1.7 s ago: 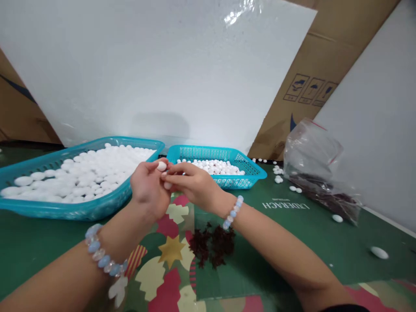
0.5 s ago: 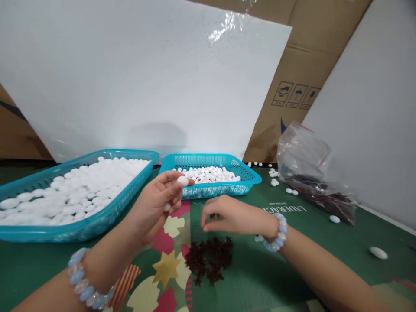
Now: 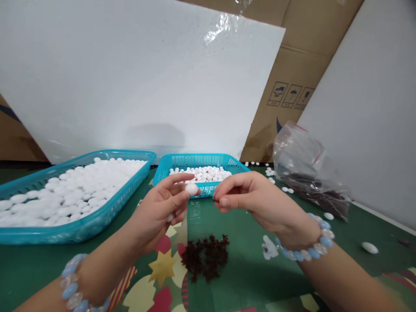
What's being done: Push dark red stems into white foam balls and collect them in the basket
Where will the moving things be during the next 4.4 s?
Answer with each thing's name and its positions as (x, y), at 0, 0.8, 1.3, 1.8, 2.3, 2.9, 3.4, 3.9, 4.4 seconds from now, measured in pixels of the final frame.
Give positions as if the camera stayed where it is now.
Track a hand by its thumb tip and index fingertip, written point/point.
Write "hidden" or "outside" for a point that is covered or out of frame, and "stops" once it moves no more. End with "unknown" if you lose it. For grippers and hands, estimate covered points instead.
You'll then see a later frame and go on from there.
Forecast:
white foam ball: (191, 189) (200, 199) (200, 204) (201, 210) (193, 200) hidden hidden hidden hidden
white foam ball: hidden hidden hidden hidden hidden (158, 181) (157, 178) (166, 197) (166, 189)
white foam ball: (170, 218) (174, 209) (175, 213) (175, 215) (171, 204) (162, 194) hidden hidden hidden
dark red stem: (215, 198) (210, 204) (208, 207) (208, 211) hidden hidden hidden hidden hidden
left hand: (197, 189)/(194, 179) (205, 200)/(205, 192) (203, 207)/(200, 206) (205, 213)/(203, 220) (196, 200)/(188, 207) (164, 193)/(154, 179) (167, 177)/(154, 168) (167, 194)/(165, 186) (178, 194)/(169, 184)
right hand: (215, 204)/(220, 204) (210, 209)/(214, 194) (208, 206)/(215, 202) (205, 206)/(213, 209) (203, 195)/(189, 198) (208, 178)/(199, 172) (218, 252)/(204, 247) (211, 239)/(212, 245) (213, 223)/(207, 233)

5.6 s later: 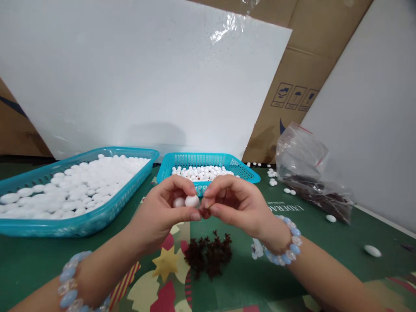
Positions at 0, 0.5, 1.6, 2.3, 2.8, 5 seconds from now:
white foam ball: (192, 201) (196, 205) (199, 208) (200, 204) (204, 199) hidden
white foam ball: (179, 203) (179, 205) (178, 209) (180, 213) hidden hidden
left hand: (204, 214)/(192, 197) (208, 214)/(204, 206) (208, 213)/(197, 207) (204, 209)/(209, 207) (202, 206)/(214, 195) unknown
right hand: (209, 209)/(208, 200) (207, 208)/(205, 204) (208, 210)/(207, 207) (212, 207)/(211, 213) (215, 217)/(216, 220) unknown

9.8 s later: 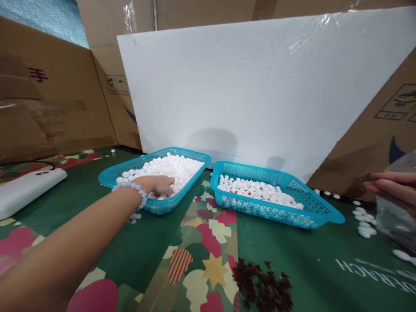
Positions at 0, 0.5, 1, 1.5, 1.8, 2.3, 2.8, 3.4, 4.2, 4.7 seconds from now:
white foam ball: hidden hidden (206, 152) (245, 176) (259, 186) (249, 185) (267, 192) (278, 201) (288, 202) (284, 202)
white foam ball: hidden hidden hidden (257, 183) (269, 197) (252, 196) (257, 197) (265, 197) (270, 199) (266, 195)
white foam ball: hidden hidden (199, 159) (247, 192) (258, 207) (248, 205) hidden hidden hidden (253, 201)
dark red stem: hidden (338, 186) (288, 204) (293, 203) hidden hidden hidden (298, 210) stops
left hand: (176, 190)/(175, 188) (180, 154)/(179, 160) (206, 145)/(200, 146) (246, 177)/(245, 180) (264, 174)/(270, 189) (251, 166)/(256, 189) (273, 191)/(277, 190) (280, 201)/(278, 195) (284, 208)/(294, 207) (284, 203)/(298, 206)

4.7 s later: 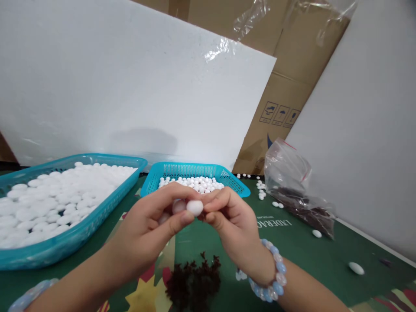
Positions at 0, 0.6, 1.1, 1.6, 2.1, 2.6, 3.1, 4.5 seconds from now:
white foam ball: (195, 208) (196, 217) (197, 210) (202, 193) (208, 176) (192, 195) (198, 213) hidden
white foam ball: (179, 206) (180, 216) (181, 211) (179, 198) (174, 199) (169, 200) (173, 215) (162, 196)
white foam ball: (164, 218) hidden hidden (164, 209) hidden hidden hidden (151, 210)
dark red stem: (203, 214) (205, 222) hidden hidden hidden (198, 202) hidden hidden
left hand: (196, 209)/(205, 209) (196, 219)/(208, 222) (195, 210)/(206, 212) (190, 197)/(193, 181) (184, 187)/(188, 185) (196, 195)/(196, 193) (199, 212)/(194, 229) (168, 197)/(173, 192)
right hand: (200, 214)/(207, 220) (206, 220)/(207, 227) (199, 205)/(204, 215) (211, 188)/(199, 193) (212, 177)/(209, 174) (198, 203)/(187, 193) (201, 212)/(197, 215) (206, 272)/(197, 273)

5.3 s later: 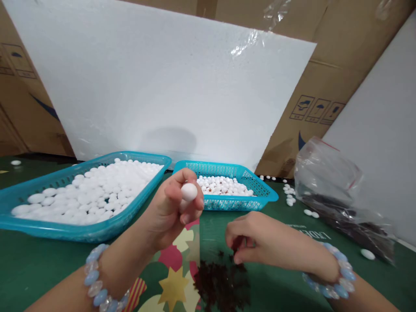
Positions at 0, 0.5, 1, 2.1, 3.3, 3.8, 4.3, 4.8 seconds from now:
white foam ball: (188, 192) (208, 192) (226, 205) (239, 217) (246, 232) (246, 233) (252, 240) (250, 248)
white foam ball: (184, 205) (195, 211) hidden hidden hidden (227, 233) (228, 239) (229, 245)
dark red stem: (235, 252) (241, 241) (252, 221) (251, 222) (259, 237) (256, 235) (261, 244) hidden
left hand: (178, 183)/(195, 189) (208, 178)/(221, 181) (231, 201)/(228, 201) (242, 209)/(238, 213) (252, 227)/(248, 227) (255, 234)/(251, 235) (260, 235)/(253, 237) (252, 247)/(255, 256)
right hand: (233, 260)/(229, 257) (244, 229)/(239, 243) (248, 219)/(256, 200) (249, 219)/(257, 214) (263, 226)/(268, 244) (261, 226)/(264, 240) (274, 237)/(287, 264) (274, 249)/(300, 283)

